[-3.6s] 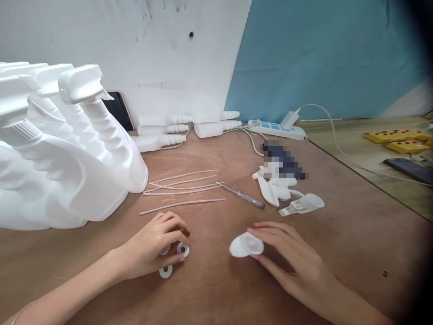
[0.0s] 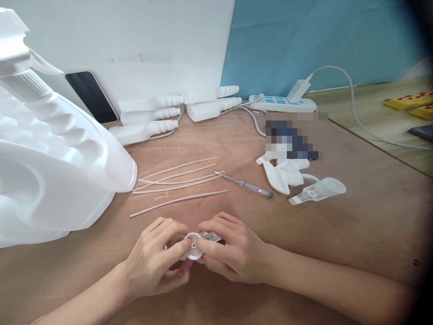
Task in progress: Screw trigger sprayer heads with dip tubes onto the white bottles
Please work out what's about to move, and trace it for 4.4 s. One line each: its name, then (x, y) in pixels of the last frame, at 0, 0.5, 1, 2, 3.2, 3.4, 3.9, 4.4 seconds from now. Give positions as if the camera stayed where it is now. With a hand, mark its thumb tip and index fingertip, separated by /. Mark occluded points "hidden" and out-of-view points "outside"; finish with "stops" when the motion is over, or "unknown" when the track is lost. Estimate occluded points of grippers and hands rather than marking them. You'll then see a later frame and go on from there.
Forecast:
white trigger sprayer head: (198, 244) (199, 236) (202, 231) (192, 235) (189, 236) (194, 228) (170, 217) (171, 221)
thin white dip tube: (179, 200) (178, 201) (257, 132) (241, 121) (174, 193) (183, 164) (171, 148) (182, 147)
white ring gasket: (194, 246) (192, 238) (194, 234) hidden hidden hidden hidden hidden
left hand: (184, 251)/(198, 243) (183, 247)/(194, 241) (184, 241)/(199, 234) (182, 241)/(193, 225) (189, 245)/(190, 223) (187, 238)/(185, 224) (160, 210)/(169, 200) (162, 214)/(171, 203)
right hand: (203, 258)/(193, 245) (222, 196)/(212, 189) (224, 195)/(222, 197) (200, 231)/(187, 232) (197, 251)/(191, 241) (201, 186)/(192, 160) (187, 93)/(180, 96) unknown

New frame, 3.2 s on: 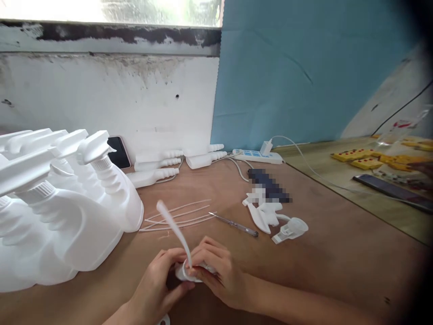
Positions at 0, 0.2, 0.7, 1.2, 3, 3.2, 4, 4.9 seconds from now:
white trigger sprayer head: (189, 272) (193, 263) (174, 252) (175, 256) (150, 251) (148, 250) (146, 248) (153, 250)
white plastic bottle: (202, 150) (202, 150) (203, 149) hidden (237, 226) (235, 225) hidden (243, 238)
thin white dip tube: (177, 230) (184, 206) (175, 193) (183, 193) hidden hidden hidden hidden
left hand: (189, 281)/(190, 259) (188, 273)/(186, 260) (167, 245)/(172, 238) (169, 248)/(174, 239) (159, 233)/(162, 240) (156, 231)/(160, 239) (153, 228)/(159, 236) (170, 249)/(169, 242)
right hand: (196, 276)/(192, 268) (198, 223)/(192, 205) (188, 153)/(182, 154) unknown

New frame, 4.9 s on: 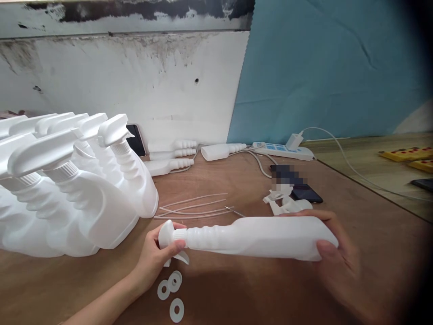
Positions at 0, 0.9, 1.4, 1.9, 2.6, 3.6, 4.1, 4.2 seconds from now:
white trigger sprayer head: (169, 238) (167, 238) (152, 220) (147, 201) (270, 221) (83, 161) (70, 167) (70, 167)
white plastic bottle: (264, 237) (251, 241) (263, 267) (237, 303) (248, 282) (117, 230) stops
left hand: (186, 240)/(184, 232) (177, 233)/(178, 234) (156, 210)/(154, 196) (208, 211)/(209, 198) unknown
right hand: (316, 235)/(298, 217) (299, 218)/(280, 219) outside/(358, 298) unknown

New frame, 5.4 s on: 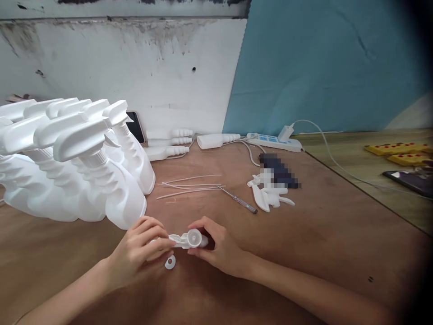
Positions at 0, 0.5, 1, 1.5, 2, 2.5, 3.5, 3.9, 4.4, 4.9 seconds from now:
white trigger sprayer head: (190, 239) (191, 238) (191, 238) (200, 238) (193, 237) (191, 237) (192, 237) (193, 242) (187, 238) (187, 235)
thin white dip tube: (188, 191) (188, 191) (188, 191) (188, 191) (188, 191) (188, 191) (188, 191) (188, 191) (186, 189) (218, 163)
white ring gasket: hidden (164, 240) (166, 238) (180, 238) (193, 239) (193, 239) (193, 239) (194, 241) (187, 239) hidden
left hand: (170, 248)/(178, 246) (169, 262)/(174, 262) (172, 262)/(172, 260) (195, 239)/(202, 234) (187, 243)/(193, 238) (188, 243)/(193, 238) (188, 244)/(194, 236) (189, 248)/(196, 239) (189, 246)/(189, 235) (184, 240)/(192, 231)
right hand: (190, 252)/(190, 232) (191, 248)/(192, 228) (191, 248)/(192, 229) (192, 247)/(193, 232) (191, 248)/(194, 235) (193, 246)/(189, 241) (191, 251)/(195, 232) (208, 200)/(201, 193) (209, 190)/(207, 190) (202, 192)/(206, 192)

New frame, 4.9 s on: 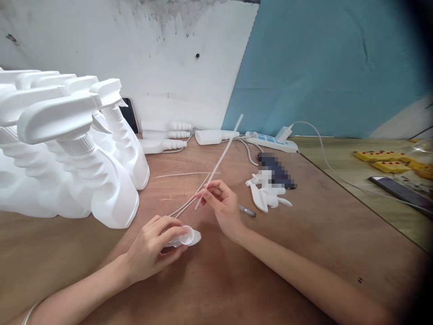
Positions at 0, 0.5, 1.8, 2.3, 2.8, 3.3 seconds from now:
white trigger sprayer head: (185, 237) (182, 234) (177, 239) (179, 236) (177, 228) (175, 229)
white plastic bottle: (212, 136) (212, 136) (212, 136) (212, 136) (209, 133) outside
thin white dip tube: (221, 160) (221, 164) (222, 234) (212, 198) (204, 174) (204, 172)
left hand: (181, 242)/(190, 232) (181, 239)/(185, 229) (180, 240)/(186, 235) (177, 241)/(185, 234) (174, 235)/(176, 226) (174, 233)/(176, 223)
right hand: (202, 190)/(206, 191) (192, 216)/(194, 215) (189, 231)/(184, 233) (211, 147)/(201, 133) (200, 135)/(199, 129) unknown

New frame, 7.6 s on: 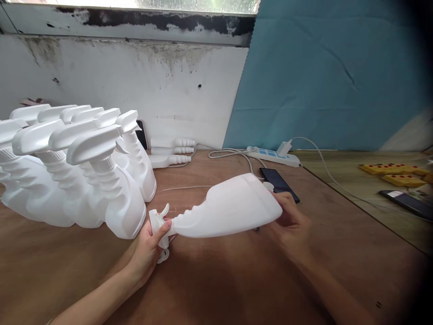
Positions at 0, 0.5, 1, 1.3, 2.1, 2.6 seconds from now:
white trigger sprayer head: (159, 227) (157, 227) (156, 235) (157, 234) (154, 237) (194, 151)
white plastic bottle: (232, 208) (233, 212) (232, 215) (232, 214) (239, 224) (232, 182)
left hand: (172, 217)/(170, 210) (176, 230)/(168, 222) (172, 237)/(165, 229) (170, 235)/(166, 228) (167, 239)/(162, 232) (175, 235)/(178, 216)
right hand: (259, 212)/(266, 192) (268, 205)/(277, 209) (264, 199)/(269, 209) (266, 200)/(267, 204) (185, 247)/(168, 236) (196, 165)/(199, 154)

